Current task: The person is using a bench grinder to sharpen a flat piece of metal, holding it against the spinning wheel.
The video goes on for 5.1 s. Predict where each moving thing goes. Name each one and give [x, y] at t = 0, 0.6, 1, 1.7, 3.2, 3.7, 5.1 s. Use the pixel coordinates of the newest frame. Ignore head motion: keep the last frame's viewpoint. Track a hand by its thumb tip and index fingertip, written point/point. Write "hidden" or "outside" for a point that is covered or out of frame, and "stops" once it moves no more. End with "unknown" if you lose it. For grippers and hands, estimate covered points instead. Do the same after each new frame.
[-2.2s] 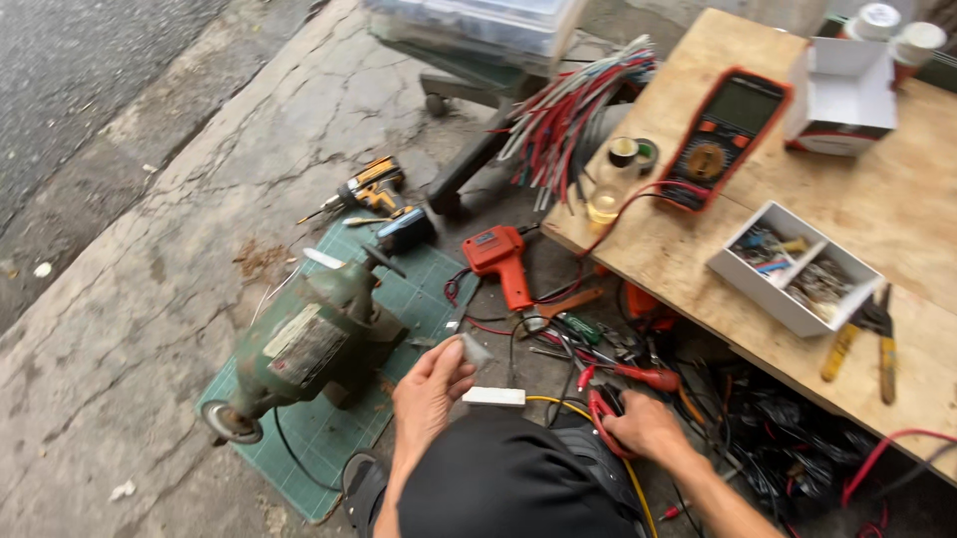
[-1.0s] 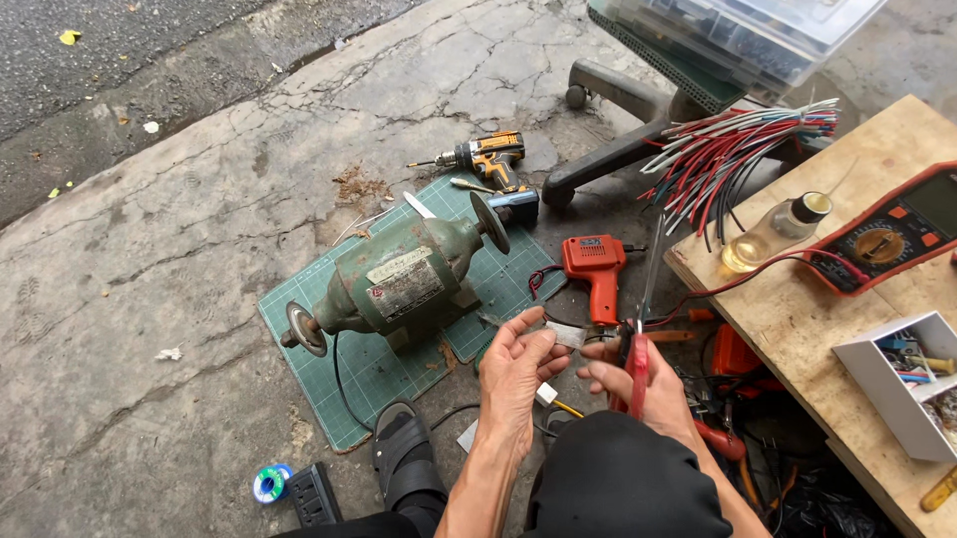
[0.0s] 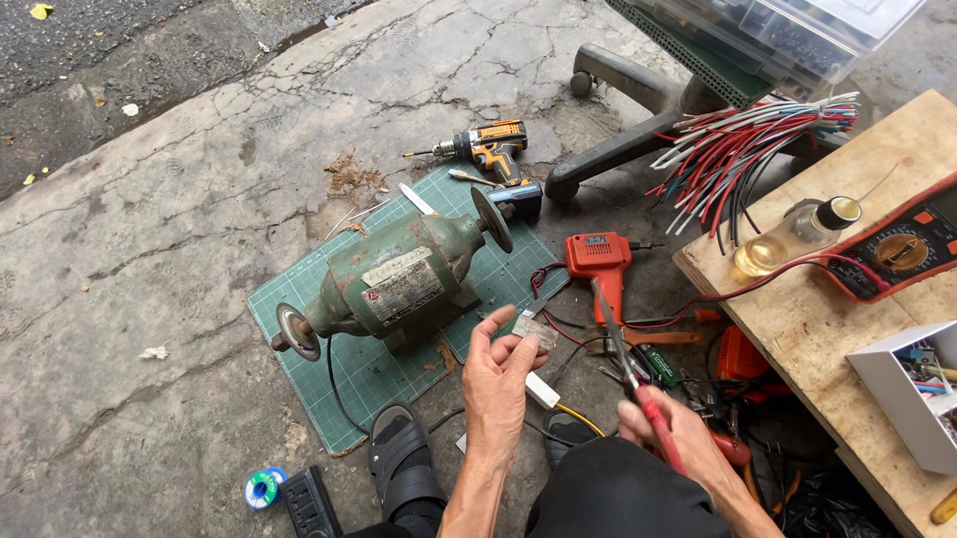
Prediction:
red-handled scissors: [634, 380] [609, 410] [605, 408] [605, 412] [606, 378] [558, 406] [558, 406]
small flat grey sheet piece: [535, 333] [546, 345] [547, 343] [540, 344] [475, 364] [491, 367] [512, 362]
left hand: [533, 337]/[514, 312] [543, 346]/[538, 332] [551, 352]/[543, 329] [551, 354]/[541, 329] [478, 359]/[463, 345] [490, 363]/[477, 342] [506, 356]/[504, 336]
right hand: [618, 409]/[631, 425] [618, 431]/[636, 453] [619, 437]/[628, 447] [614, 446]/[626, 454] [678, 380]/[664, 366] [663, 372]/[650, 366] [666, 368]/[667, 368]

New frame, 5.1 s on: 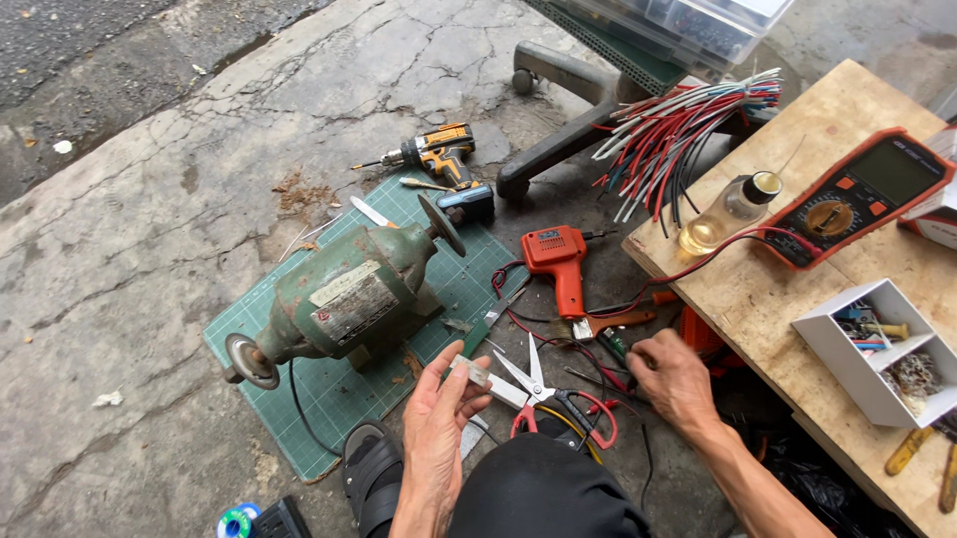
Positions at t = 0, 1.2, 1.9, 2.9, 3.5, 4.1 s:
small flat grey sheet piece: [471, 371] [466, 353] [466, 355] [475, 373] [488, 380] [508, 398]
long narrow metal strip: hidden [505, 374] [502, 379] [498, 387] [505, 391] [528, 416]
left hand: [462, 366]/[462, 345] [462, 358]/[464, 333] [456, 353]/[467, 351] [451, 356]/[482, 357] [463, 358]/[493, 360] [501, 386]/[509, 379]
right hand: [631, 357]/[632, 356] [528, 393]/[508, 376] [526, 397]/[502, 381] [520, 401]/[516, 401] [515, 395]/[514, 394] [529, 405]/[525, 397]

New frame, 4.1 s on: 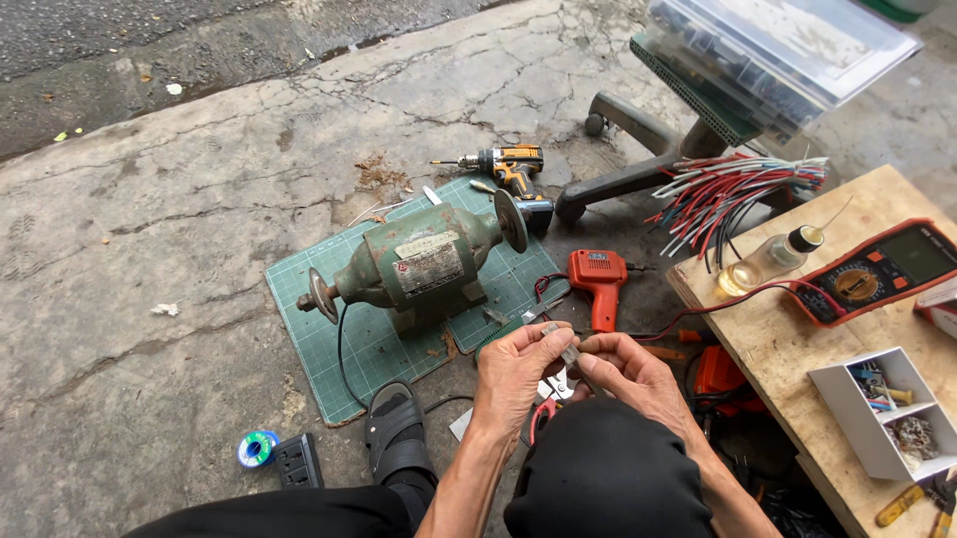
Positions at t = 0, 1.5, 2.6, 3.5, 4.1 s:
small flat grey sheet piece: [567, 351] hidden [341, 303] [468, 352] [480, 351]
long narrow metal strip: [582, 369] hidden [355, 339] [474, 370] [487, 366]
left hand: [569, 334]/[573, 334] [281, 140]/[295, 173] [346, 360]/[352, 354] [437, 343]/[443, 343] [444, 325]/[445, 340]
right hand: [582, 362]/[577, 359] [292, 168]/[297, 183] [348, 317]/[348, 323] [470, 368]/[472, 368] [482, 366]/[486, 368]

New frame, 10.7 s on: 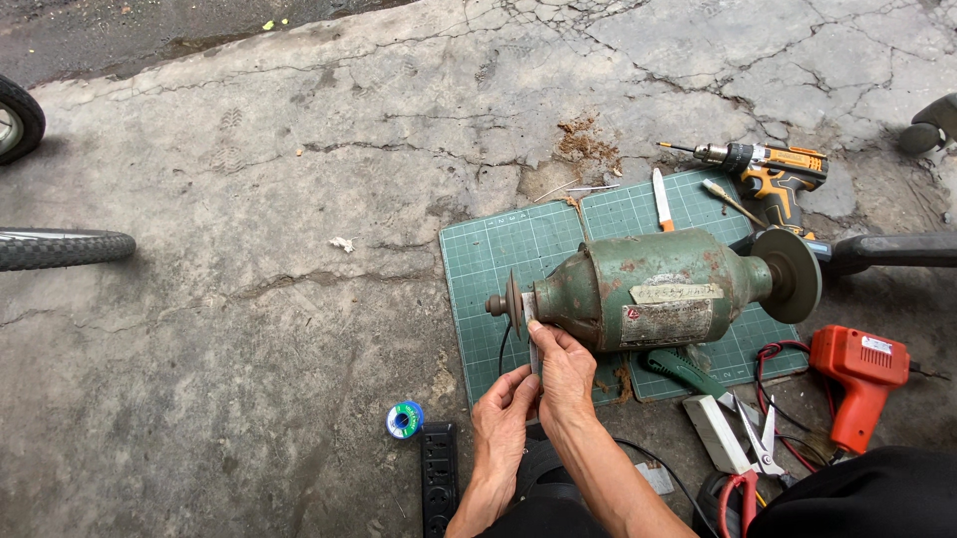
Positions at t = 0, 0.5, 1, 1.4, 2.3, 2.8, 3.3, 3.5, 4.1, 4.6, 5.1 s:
small flat grey sheet piece: [529, 308] [527, 308] [529, 307] [528, 309] [530, 309] [529, 309] [529, 311] [534, 321] [539, 372] [538, 372] [542, 348]
long narrow metal strip: [535, 357] [533, 358] [535, 357] [534, 358] [536, 359] [535, 359] [535, 361] [542, 371] [550, 396] stops
left hand: [535, 379]/[539, 366] [533, 380]/[539, 367] [537, 378]/[542, 366] [536, 380]/[542, 368] [538, 380]/[543, 369] [539, 381]/[544, 369] [540, 382]/[545, 372] [546, 394]/[549, 384] [536, 381]/[545, 375] [537, 381]/[546, 378] [537, 374]/[545, 359]
right hand: [533, 325]/[533, 329] [530, 325]/[530, 331] [533, 324]/[534, 331] [533, 326]/[531, 332] [533, 326]/[532, 331] [533, 326]/[532, 334] [532, 328]/[532, 337] [536, 340]/[535, 346] [550, 395]/[545, 398] [551, 390]/[546, 392] [546, 363]/[539, 371]

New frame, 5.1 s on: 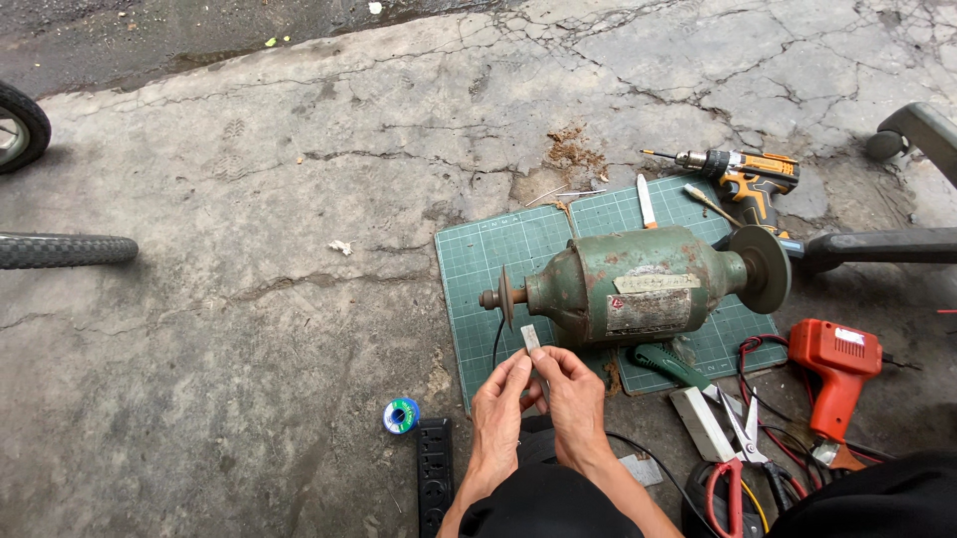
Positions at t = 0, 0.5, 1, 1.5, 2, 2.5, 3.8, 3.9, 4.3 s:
small flat grey sheet piece: [531, 338] [523, 311] stops
long narrow metal strip: [541, 380] [530, 355] stops
left hand: [526, 361]/[534, 349] [535, 383]/[539, 373] [533, 382]/[540, 376] [533, 381]/[540, 375] [532, 380]/[539, 375] [531, 379]/[538, 374] [534, 386]/[542, 382] [533, 380]/[539, 376] [531, 379]/[537, 373]
right hand: [534, 351]/[528, 359] [527, 325]/[523, 329] [525, 321]/[522, 325] stops

